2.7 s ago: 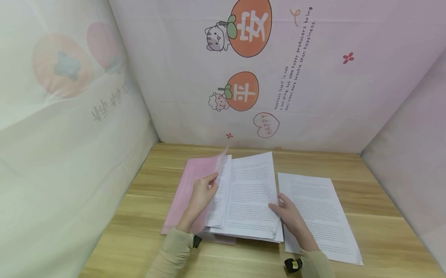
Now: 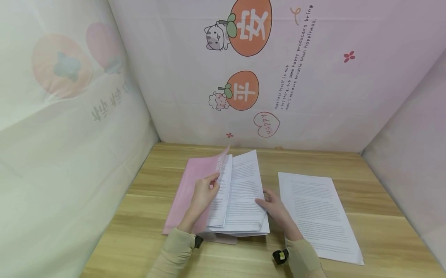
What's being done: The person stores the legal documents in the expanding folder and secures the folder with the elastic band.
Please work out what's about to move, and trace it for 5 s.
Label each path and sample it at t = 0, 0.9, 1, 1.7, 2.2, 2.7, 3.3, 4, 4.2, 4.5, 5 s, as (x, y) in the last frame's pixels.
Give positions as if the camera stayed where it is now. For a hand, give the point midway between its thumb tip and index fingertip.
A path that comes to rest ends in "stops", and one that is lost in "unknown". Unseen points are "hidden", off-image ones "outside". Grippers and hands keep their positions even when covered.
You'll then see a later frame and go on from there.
white printed document stack: (238, 194) (235, 194) (235, 195) (236, 196) (235, 195) (234, 194) (234, 195) (233, 195) (233, 195) (232, 196) (230, 197)
right hand: (261, 194) (254, 193) (253, 192) (260, 198) (255, 196) (250, 194) (252, 203) (244, 203) (243, 204) (243, 204) (237, 204)

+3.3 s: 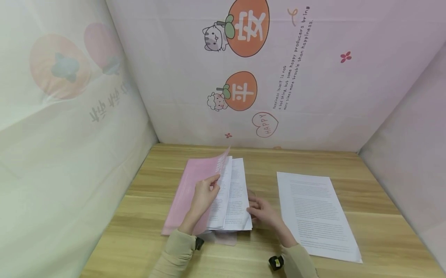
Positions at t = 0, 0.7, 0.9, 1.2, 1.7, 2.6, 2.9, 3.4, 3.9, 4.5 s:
white printed document stack: (233, 195) (232, 195) (232, 195) (231, 196) (229, 197) (225, 198) (225, 199) hidden hidden hidden
right hand: (251, 203) (243, 203) (242, 203) (242, 204) (236, 204) (232, 206) (233, 207) (243, 207) (262, 204) (289, 200)

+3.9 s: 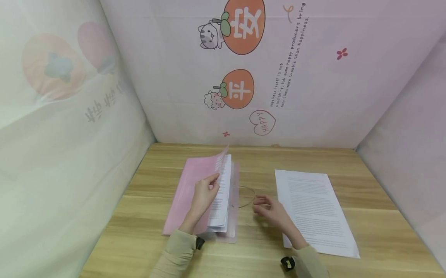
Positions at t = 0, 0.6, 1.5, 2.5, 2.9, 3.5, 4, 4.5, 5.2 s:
right hand: (260, 202) (287, 198) (319, 202) (338, 209) (339, 218) (336, 220) (335, 223) (337, 220) (345, 214)

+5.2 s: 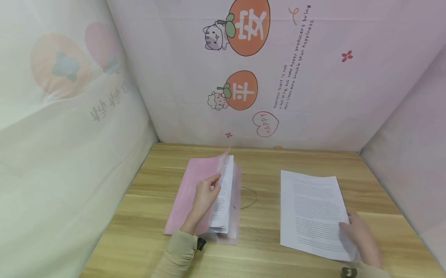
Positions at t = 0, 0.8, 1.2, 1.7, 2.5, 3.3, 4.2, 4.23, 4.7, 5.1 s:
white printed document stack: (315, 212) (314, 213) (314, 212) (313, 209) (312, 203) (294, 199) (270, 193) (270, 194) (265, 196) (264, 196)
right hand: (349, 217) (346, 218) (348, 216) (346, 214) (347, 210) (327, 203) (301, 198) (301, 198) (295, 199) (295, 200)

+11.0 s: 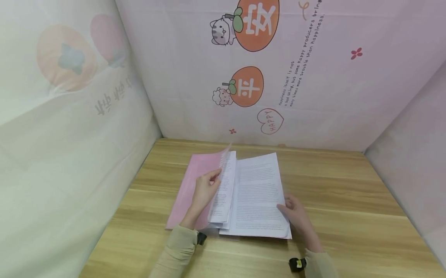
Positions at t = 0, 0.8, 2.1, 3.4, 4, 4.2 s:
white printed document stack: (254, 195) (249, 192) (243, 193) (239, 191) (235, 192) (234, 192)
right hand: (283, 201) (279, 198) (271, 196) (263, 194) (254, 194) (251, 194)

